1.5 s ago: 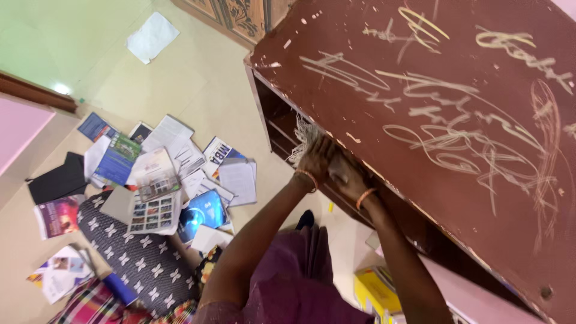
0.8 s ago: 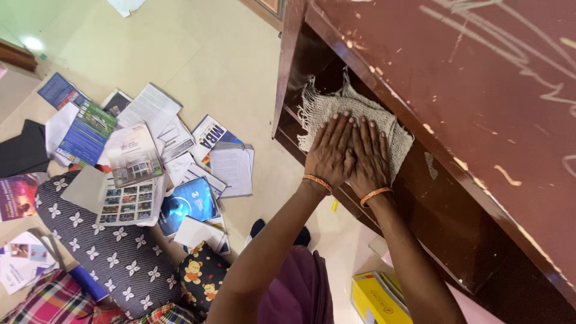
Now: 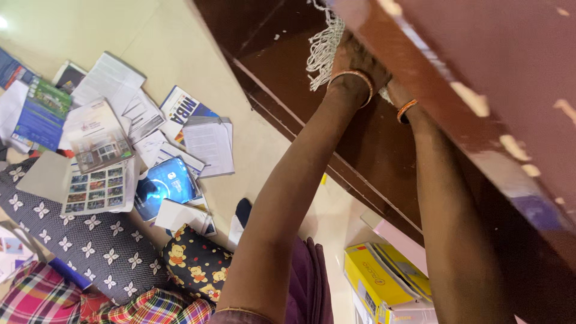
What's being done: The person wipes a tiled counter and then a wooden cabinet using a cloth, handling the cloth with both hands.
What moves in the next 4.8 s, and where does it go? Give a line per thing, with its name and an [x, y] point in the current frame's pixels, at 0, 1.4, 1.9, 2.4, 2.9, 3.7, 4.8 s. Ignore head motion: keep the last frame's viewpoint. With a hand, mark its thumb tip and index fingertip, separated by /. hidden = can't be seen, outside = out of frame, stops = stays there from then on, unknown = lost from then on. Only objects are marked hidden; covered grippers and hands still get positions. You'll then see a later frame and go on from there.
beige fringed woven cloth: [335, 50] hidden hidden [408, 158] [371, 106] [305, 80] [383, 202]
left hand: [390, 60]/[381, 25] [479, 214]/[479, 193] [466, 204]/[466, 185] [425, 171]/[424, 145] [376, 126]/[382, 87] [294, 95]/[290, 52] [433, 240]/[427, 233]
right hand: [397, 58]/[409, 41] [476, 204]/[484, 202] [451, 202]/[461, 202] [413, 162]/[428, 145] [363, 120]/[389, 94] [289, 100]/[299, 64] [427, 232]/[431, 228]

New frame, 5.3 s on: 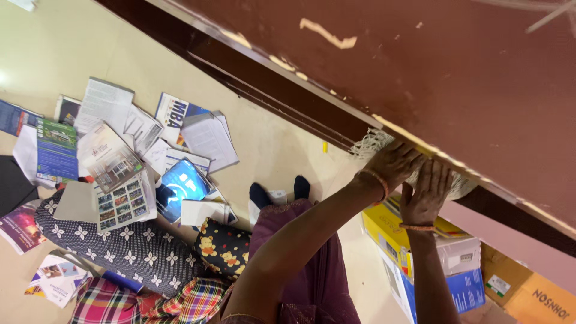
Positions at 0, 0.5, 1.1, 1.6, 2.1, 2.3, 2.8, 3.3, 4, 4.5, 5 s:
beige fringed woven cloth: [416, 164] [401, 166] [448, 313] hidden outside [571, 106] outside outside outside hidden hidden
left hand: [410, 171]/[423, 151] [390, 187]/[404, 165] outside/[487, 276] unknown
right hand: [406, 181]/[430, 158] [397, 203]/[408, 178] [450, 315]/[454, 246] unknown

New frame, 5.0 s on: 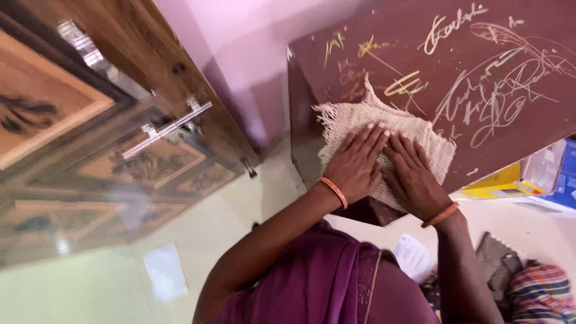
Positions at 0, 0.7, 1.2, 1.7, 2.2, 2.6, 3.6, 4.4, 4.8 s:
beige fringed woven cloth: [384, 148] [358, 139] [324, 80] [306, 61] [294, 98] [296, 116] [316, 136] [353, 198] [331, 183]
left hand: [379, 161]/[384, 126] [344, 145]/[362, 121] [307, 90]/[316, 65] [276, 65]/[284, 39] [290, 108]/[289, 89] [290, 121]/[290, 105] [315, 154]/[324, 129] [336, 212]/[356, 217] [319, 187]/[331, 190]
right hand: [386, 169]/[386, 139] [342, 158]/[359, 132] [310, 102]/[317, 75] [283, 71]/[292, 45] [288, 94]/[298, 76] [286, 107]/[293, 92] [311, 151]/[316, 140] [332, 207]/[343, 206] [314, 202]/[319, 202]

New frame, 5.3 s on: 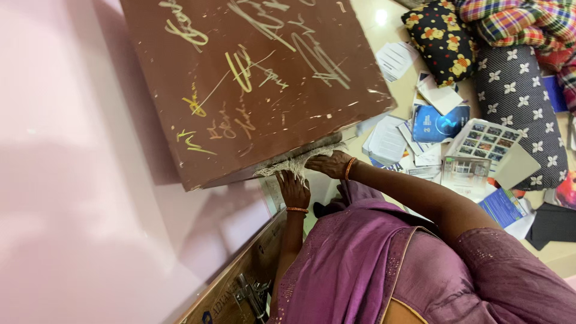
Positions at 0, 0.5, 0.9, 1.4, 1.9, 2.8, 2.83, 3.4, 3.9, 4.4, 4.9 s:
beige fringed woven cloth: [297, 164] [272, 174] [269, 168] [228, 166] [276, 146] [323, 97] [323, 94] [316, 76] [314, 76] [310, 61] [314, 46]
left hand: [304, 180]/[296, 174] [281, 184]/[268, 175] [283, 174]/[279, 166] [232, 191]/[205, 172] [284, 161]/[264, 134] [338, 97]/[333, 62] [338, 94]/[333, 58] [325, 73]/[316, 35] [314, 72]/[303, 33] [313, 60]/[295, 24] [318, 45]/[293, 14]
right hand: [317, 167]/[299, 163] [295, 176]/[273, 173] [295, 179]/[280, 172] [243, 191]/[214, 176] [290, 167]/[270, 140] [341, 111]/[328, 76] [341, 108]/[327, 73] [327, 79]/[313, 51] [321, 84]/[307, 49] [320, 73]/[303, 37] [328, 55]/[303, 26]

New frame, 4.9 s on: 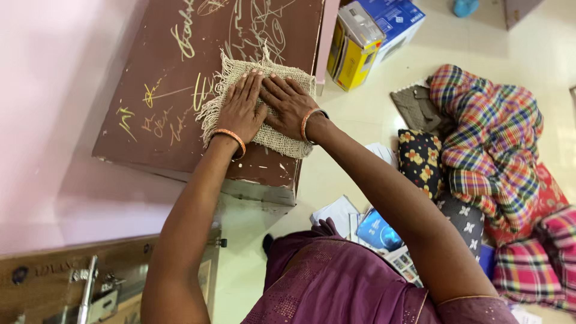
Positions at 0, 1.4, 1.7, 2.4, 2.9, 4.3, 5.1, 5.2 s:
beige fringed woven cloth: [261, 104] outside outside outside outside [183, 9] [157, 88] [155, 100]
left hand: [266, 106]/[259, 73] outside outside outside outside [174, 4]/outside [148, 91]/[118, 93] [146, 103]/[115, 106]
right hand: [264, 117]/[260, 86] outside outside outside outside [177, 2]/outside [149, 85]/[122, 86] [147, 97]/[121, 99]

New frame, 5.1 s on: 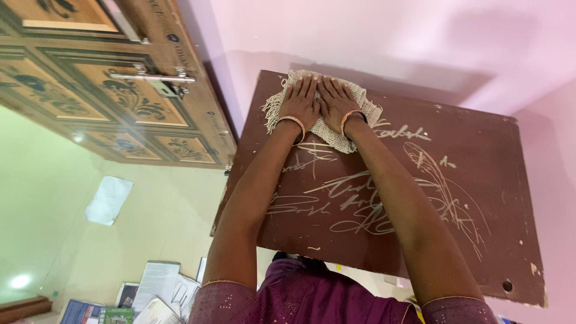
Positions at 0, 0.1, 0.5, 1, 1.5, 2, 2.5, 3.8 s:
beige fringed woven cloth: [322, 108] [311, 107] [289, 112] [294, 141] [337, 138] [399, 140] [458, 161] [376, 164]
left hand: [317, 101]/[313, 78] [305, 100]/[301, 77] [282, 111]/[274, 87] [285, 142]/[274, 116] [330, 138]/[326, 111] [393, 141]/[394, 113] [454, 159]/[460, 133] [374, 166]/[368, 137]
right hand: [321, 101]/[320, 81] [309, 101]/[307, 81] [287, 110]/[281, 90] [289, 143]/[283, 120] [336, 139]/[333, 116] [398, 141]/[400, 118] [459, 160]/[465, 138] [379, 165]/[373, 141]

